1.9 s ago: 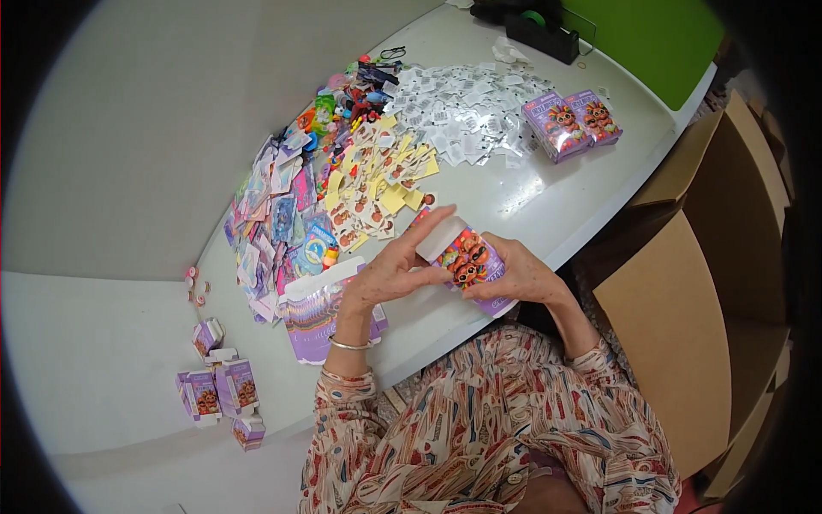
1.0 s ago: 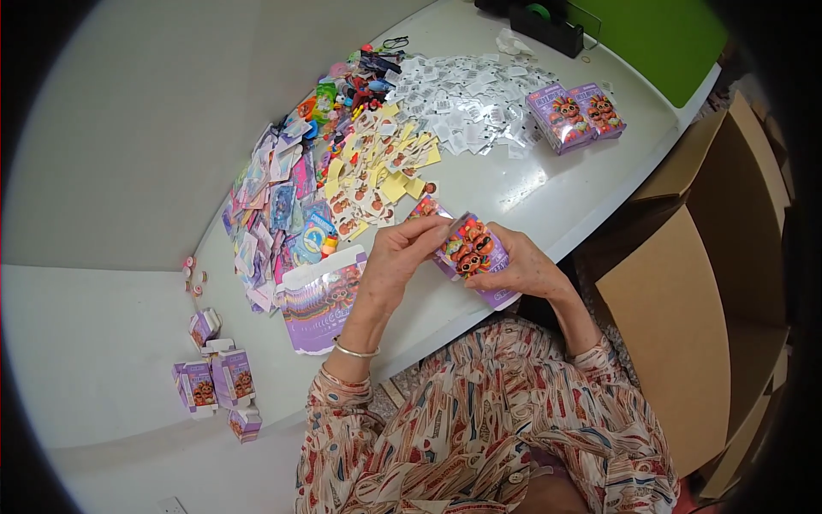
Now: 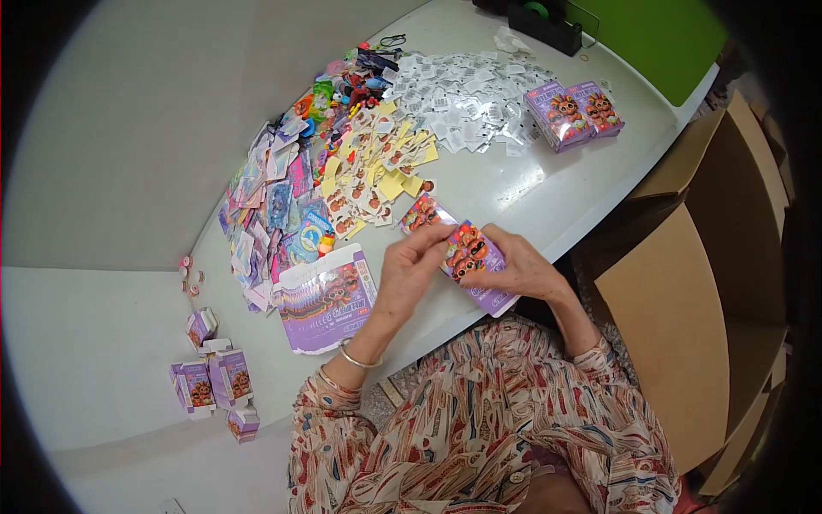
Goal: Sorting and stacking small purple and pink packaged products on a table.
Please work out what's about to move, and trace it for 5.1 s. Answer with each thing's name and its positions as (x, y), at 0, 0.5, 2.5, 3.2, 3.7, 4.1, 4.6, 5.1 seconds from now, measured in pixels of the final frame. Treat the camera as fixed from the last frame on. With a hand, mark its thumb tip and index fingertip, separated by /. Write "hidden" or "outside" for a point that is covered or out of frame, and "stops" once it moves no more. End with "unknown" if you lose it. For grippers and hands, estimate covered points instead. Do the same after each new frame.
purple cartoon carton: (479, 266) (517, 197) (456, 168) (473, 168) (488, 185) (509, 185) (525, 181) (505, 180)
small cartoon sticker: hidden hidden (365, 157) (410, 136) (456, 150) hidden hidden hidden
left hand: (443, 244)/(449, 220) (426, 187)/(422, 169) (367, 149)/(369, 139) (411, 146)/(410, 146) (446, 147)/(441, 134) (425, 115)/(424, 112) (445, 135)/(434, 122) (417, 122)/(411, 127)
right hand: (468, 287)/(472, 242) (494, 226)/(528, 171) (464, 183)/(437, 159) (468, 181)/(449, 163) (476, 209)/(505, 153) (498, 207)/(530, 159) (510, 195)/(546, 157) (494, 204)/(529, 159)

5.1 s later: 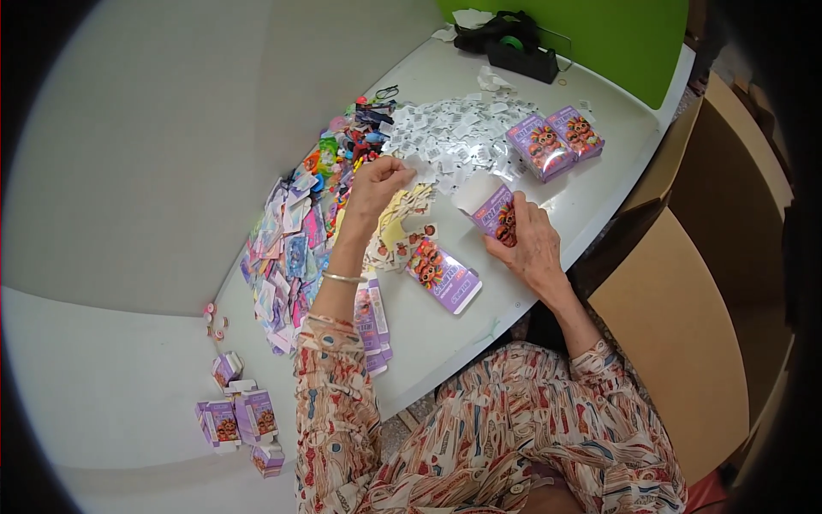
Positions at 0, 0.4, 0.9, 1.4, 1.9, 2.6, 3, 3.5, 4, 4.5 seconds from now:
purple cartoon carton: (498, 216) (473, 226) (481, 221) (490, 219) (485, 224) (475, 228) (479, 229) (464, 238) (466, 237) (481, 208)
small white label: (411, 168) (442, 204) hidden hidden hidden hidden hidden hidden hidden hidden
purple card packet: hidden hidden hidden hidden hidden hidden (296, 242) (410, 200) hidden hidden
left hand: (413, 172)/(409, 176) (435, 212)/(432, 201) (450, 201)/(444, 197) (396, 182)/(398, 178) (312, 260)/(295, 259) (304, 261)/(294, 254) (284, 244)/(280, 239) (403, 211)/(374, 178) (430, 226)/(432, 217) (456, 300)/(448, 264)
right hand: (491, 239)/(518, 193) (470, 254)/(487, 204) (478, 247)/(497, 199) (475, 242)/(498, 199) (476, 246)/(498, 197) (472, 252)/(492, 201) (472, 253)/(489, 202) (463, 264)/(481, 215) (463, 261)/(486, 224) (485, 245)/(503, 200)

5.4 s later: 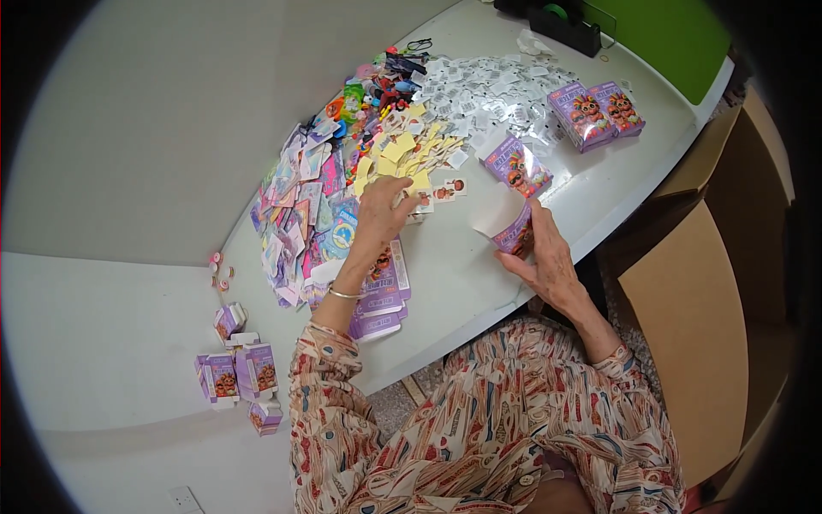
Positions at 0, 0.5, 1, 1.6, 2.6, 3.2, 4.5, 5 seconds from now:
purple cartoon carton: (514, 230) (508, 233) (507, 232) (509, 229) (486, 210) (484, 219) (482, 223) (487, 216)
pink card packet: (331, 176) (331, 176) (331, 176) (331, 176) (331, 176) (334, 175) (463, 207) (466, 195)
left hand: (419, 199)/(409, 183) (417, 181)/(415, 177) (459, 155)/(455, 153) (436, 133)/(437, 133) (449, 172)/(455, 158) (329, 185)/(315, 189) (437, 212)/(439, 205) (430, 199)/(435, 188)
right hand: (503, 256)/(527, 196) (502, 257)/(525, 194) (501, 256)/(524, 193) (501, 256)/(526, 193) (484, 240)/(510, 176) (482, 244)/(502, 189) (478, 252)/(495, 196) (478, 241)/(504, 183)

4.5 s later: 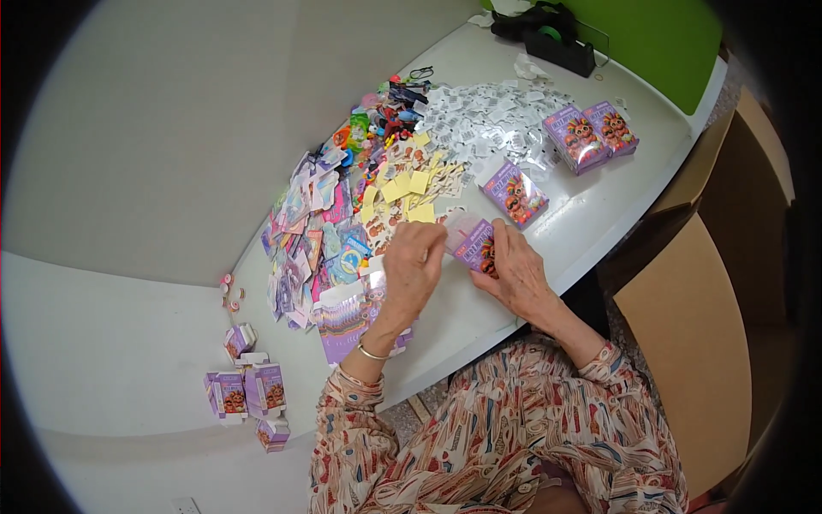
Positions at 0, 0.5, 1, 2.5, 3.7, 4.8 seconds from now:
purple cartoon carton: (480, 249) (486, 243) (493, 246) (483, 251) (501, 255) (488, 270)
blue plastic toy: hidden hidden hidden (324, 166) (345, 165) (345, 165)
left hand: (438, 239)/(439, 232) (430, 227)/(434, 218) (467, 262)/(476, 248) (331, 171)/(316, 177) (315, 158)/(312, 167) (425, 111)/(409, 96)
right hand: (479, 276)/(494, 222) (478, 266)/(502, 209) (482, 272)/(502, 219) (480, 276)/(499, 219) (492, 276)/(506, 226) (485, 295)/(498, 234)

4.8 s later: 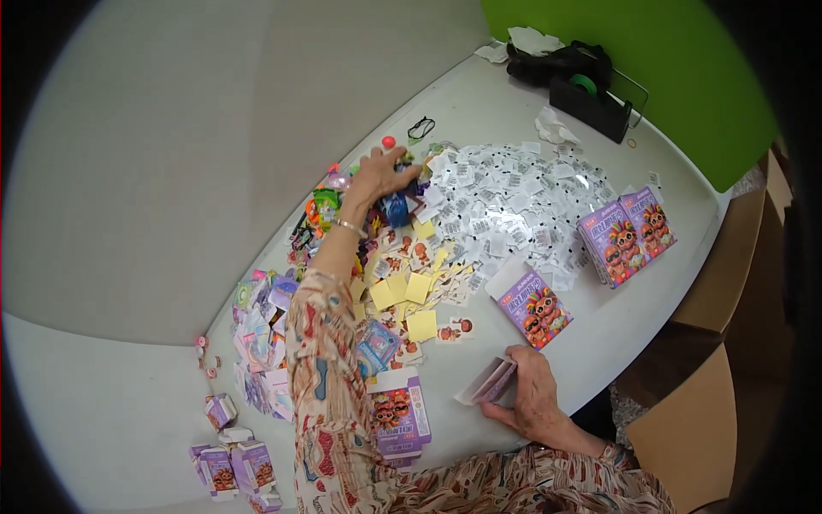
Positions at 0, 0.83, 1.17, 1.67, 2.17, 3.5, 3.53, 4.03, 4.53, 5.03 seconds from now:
purple cartoon carton: (493, 382) (489, 385) (490, 385) (496, 402) (508, 427) outside outside outside outside hidden
black toy glasses: (421, 128) (438, 163) hidden hidden hidden hidden hidden hidden hidden hidden
dark blue foil packet: (397, 208) (397, 222) (397, 222) (392, 225) (398, 251) (428, 427) (437, 445) (491, 439) (495, 443) (484, 447)
left hand: (421, 171)/(401, 148) (442, 162)/(432, 156) (377, 159)/(354, 149) (362, 186)/(361, 183) (367, 200)/(362, 202) (369, 265)/(375, 264) (382, 283)/(388, 280) (458, 370)/(453, 351) (455, 383)/(458, 370) (477, 395)/(471, 373)
right hand: (488, 406)/(510, 353) (488, 407)/(511, 352) (488, 404)/(509, 354) (485, 392)/(507, 349) (482, 385)/(509, 338) (462, 374)/(506, 326) (461, 372)/(503, 317) (480, 366)/(467, 350) (513, 364)/(474, 361) (501, 380)/(471, 366)

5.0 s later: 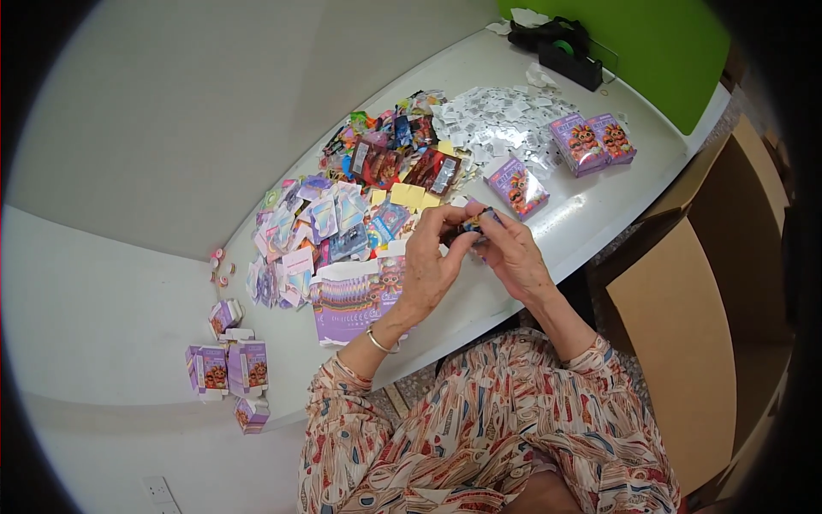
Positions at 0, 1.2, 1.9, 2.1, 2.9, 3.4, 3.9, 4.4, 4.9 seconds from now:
purple cartoon carton: hidden (465, 226) (475, 224) (477, 226) (489, 228) (482, 233) (482, 231) (490, 230) (489, 233)
dark blue foil packet: (473, 226) (333, 144) (348, 126) (356, 146) (452, 205) (465, 215) (454, 218) (462, 218) (468, 224)
red and blue foil packet: (375, 166) (375, 166) (375, 172) (377, 178) (402, 199) stops
pink toy in clear wrapper: hidden hidden (365, 138) (379, 154) (457, 226) hidden hidden hidden hidden
left hand: (469, 234)/(464, 212) (343, 142)/(343, 143) (341, 135)/(341, 127) (349, 146)/(349, 138) (442, 209)/(443, 204) (452, 218)/(448, 207) (440, 217)/(436, 207) (465, 227)/(464, 213) (470, 224)/(470, 220)
right hand: (487, 214)/(464, 210) (478, 261)/(494, 218) (480, 260)/(497, 220) (482, 261)/(500, 219) (488, 263)/(505, 231) (484, 267)/(500, 234) (485, 268)/(498, 236) (485, 271)/(499, 237) (482, 273)/(501, 229)

